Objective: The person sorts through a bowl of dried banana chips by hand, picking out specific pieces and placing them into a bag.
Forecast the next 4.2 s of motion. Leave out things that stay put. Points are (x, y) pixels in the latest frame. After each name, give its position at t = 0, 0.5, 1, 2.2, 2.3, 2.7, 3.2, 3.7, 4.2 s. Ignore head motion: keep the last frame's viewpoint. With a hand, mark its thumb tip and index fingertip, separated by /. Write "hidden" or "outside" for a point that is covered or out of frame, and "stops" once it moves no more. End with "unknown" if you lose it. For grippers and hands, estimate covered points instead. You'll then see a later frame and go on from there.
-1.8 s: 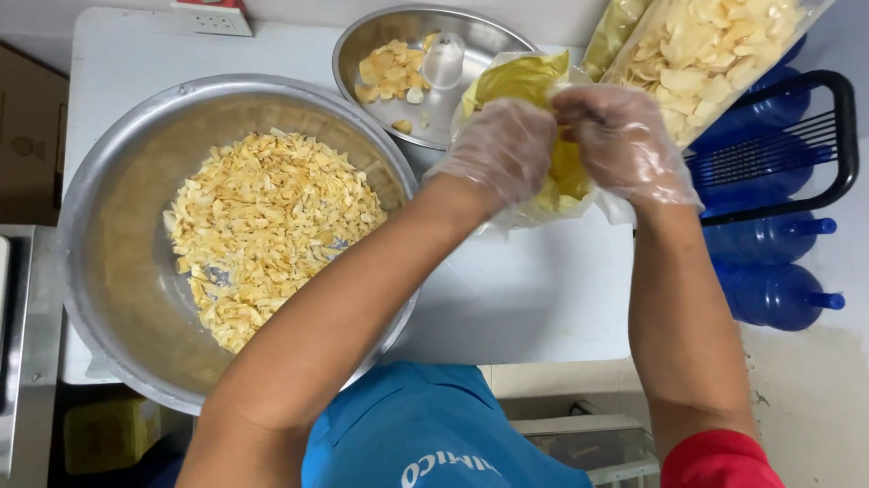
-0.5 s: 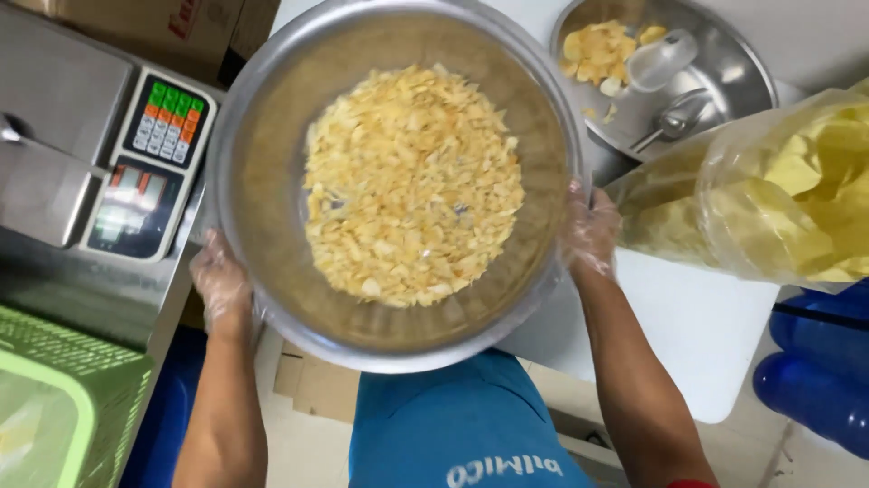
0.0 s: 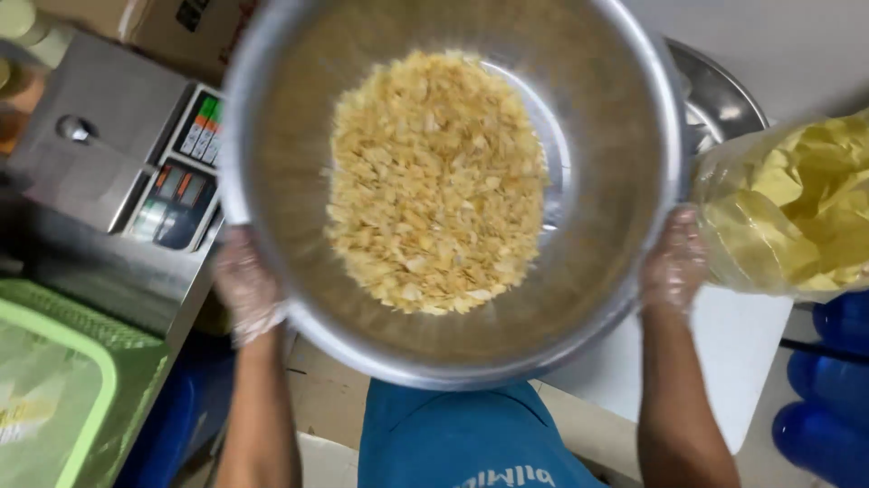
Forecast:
large stainless steel bowl: (451, 160) (454, 80) (378, 181) (444, 179) (451, 151) (440, 180) (439, 170) stops
left hand: (239, 227)/(265, 248) (170, 248)/(164, 231) (139, 226)/(141, 209) (183, 226)/(178, 212) (227, 209)/(233, 218) (296, 203)/(301, 229) (347, 183)/(329, 166) (431, 232)/(428, 180) (425, 216)/(424, 178)
right hand: (686, 217)/(672, 221) (734, 228)/(749, 231) (654, 233)/(623, 234) (740, 229)/(711, 252) (689, 229)/(664, 238) (589, 217)/(585, 233) (472, 210)/(501, 180) (440, 233)/(436, 172) (440, 216)/(445, 178)

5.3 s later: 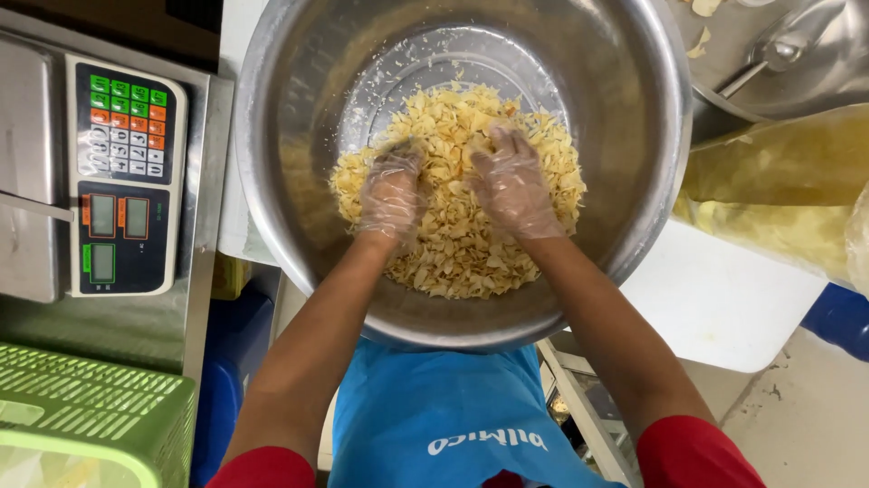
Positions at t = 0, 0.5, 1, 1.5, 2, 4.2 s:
left hand: (429, 181)/(420, 169) (419, 187)/(412, 153) (418, 180)/(415, 141) (443, 196)/(428, 166) (431, 194)/(426, 182) (401, 196)/(378, 164)
right hand: (463, 177)/(471, 150) (490, 155)/(489, 153) (734, 13)/outside (466, 206)/(479, 142) (473, 189)/(480, 156) unknown

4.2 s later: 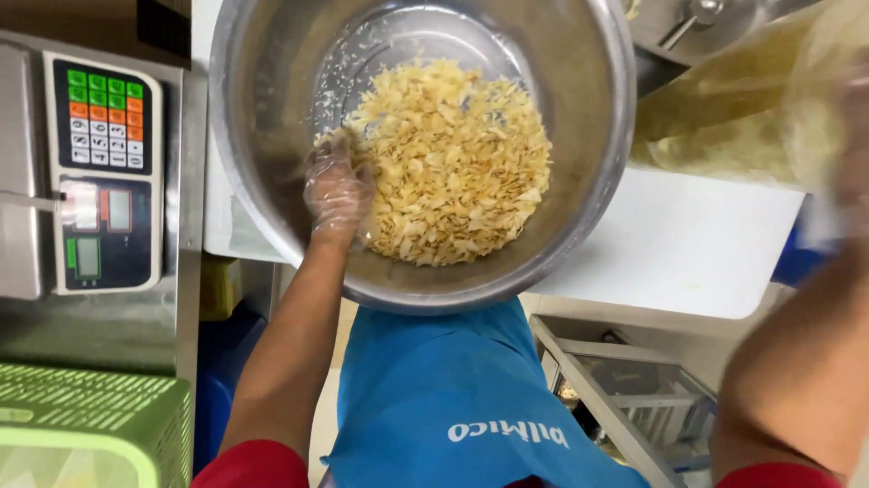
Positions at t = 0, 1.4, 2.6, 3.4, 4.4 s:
handful of banana chips: hidden hidden (397, 142) (392, 149) outside
left hand: (373, 168)/(348, 140) (376, 174)/(368, 136) (402, 175)/(391, 133) (409, 169)/(388, 132) outside

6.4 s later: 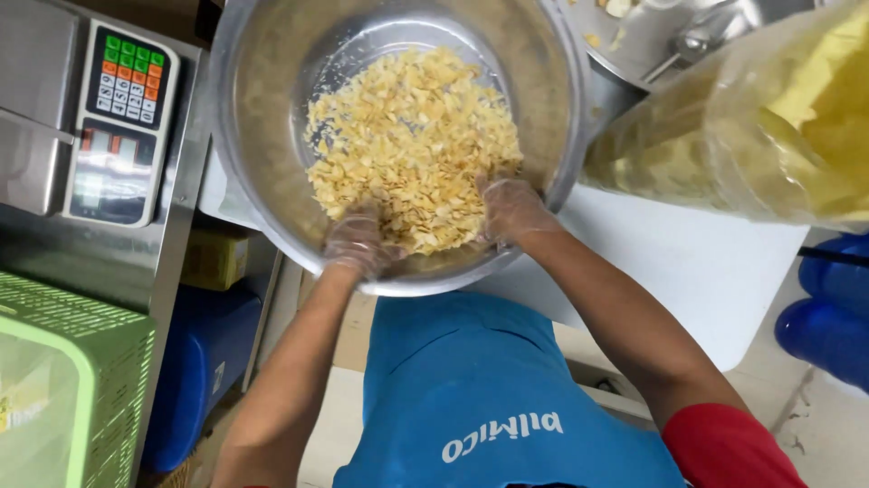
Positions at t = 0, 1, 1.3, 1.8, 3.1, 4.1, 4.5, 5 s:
handful of banana chips: hidden hidden hidden hidden (431, 195) (426, 203) (423, 182) (569, 77)
left hand: (389, 233)/(374, 212) (391, 214)/(386, 183) (405, 223)/(391, 180) (408, 222)/(402, 184) (427, 207)/(422, 173) (420, 224)/(416, 183) (419, 192)/(419, 159) (537, 116)/(570, 30)
right hand: (482, 222)/(483, 199) (440, 229)/(440, 165) (425, 219)/(434, 155) (427, 226)/(431, 166) (430, 224)/(438, 161) (427, 224)/(424, 165) (413, 199)/(418, 141) (564, 117)/(599, 38)

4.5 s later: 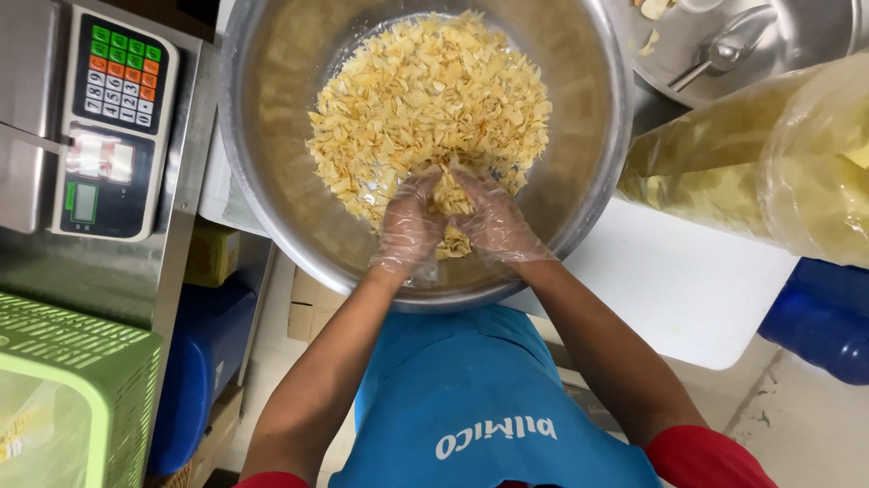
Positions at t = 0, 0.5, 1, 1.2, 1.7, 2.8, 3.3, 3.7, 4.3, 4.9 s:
handful of banana chips: (449, 198) (656, 132) outside hidden hidden hidden hidden hidden hidden hidden
left hand: (445, 208)/(445, 173) (614, 167)/(670, 88) outside outside (473, 173)/(460, 151) (393, 150)/(392, 140) (401, 174)/(385, 121) (396, 151)/(377, 107) (421, 153)/(407, 126) (399, 149)/(390, 130)
right hand: (440, 216)/(446, 155) (637, 165)/(702, 99) outside outside (708, 213)/(716, 190) (468, 167)/(465, 154) (446, 175)/(456, 127) (450, 172)/(461, 128) (476, 167)/(481, 141) (489, 152)/(495, 134)

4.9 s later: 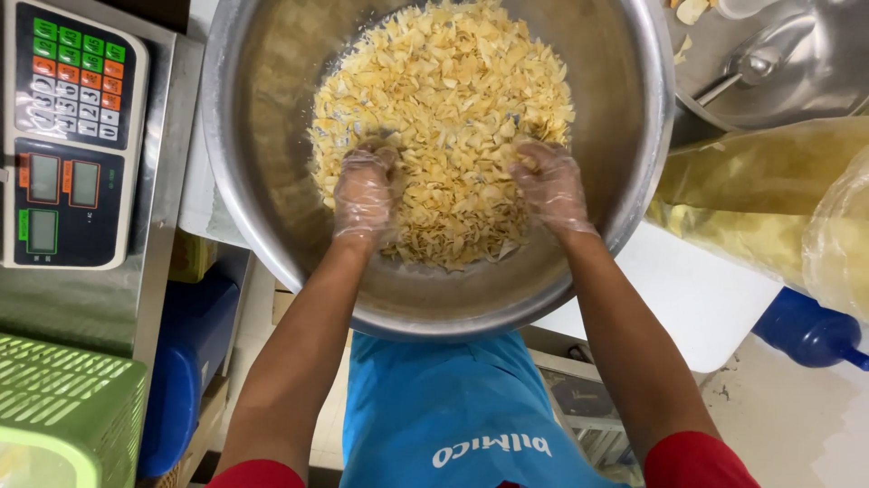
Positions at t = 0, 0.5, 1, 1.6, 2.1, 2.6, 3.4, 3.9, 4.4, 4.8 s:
small bunch of banana chips: (524, 163) outside hidden hidden hidden hidden hidden hidden hidden hidden
small bunch of banana chips: hidden hidden hidden hidden (524, 163) (496, 176) outside hidden hidden hidden
small bunch of banana chips: hidden (367, 192) (367, 207) (348, 227) (353, 222) (373, 241) (457, 235) outside hidden hidden
left hand: (410, 168)/(401, 147) (365, 178)/(348, 170) (368, 193)/(348, 189) (350, 212)/(334, 206) (358, 207)/(340, 199) (375, 228)/(358, 221) (452, 226)/(439, 215) outside outside (439, 194)/(427, 174)
right hand: (506, 169)/(513, 149) (852, 227)/outside outside (461, 197)/(461, 151) (511, 168)/(509, 157) (480, 189)/(481, 171) outside outside outside (620, 305)/(622, 282)

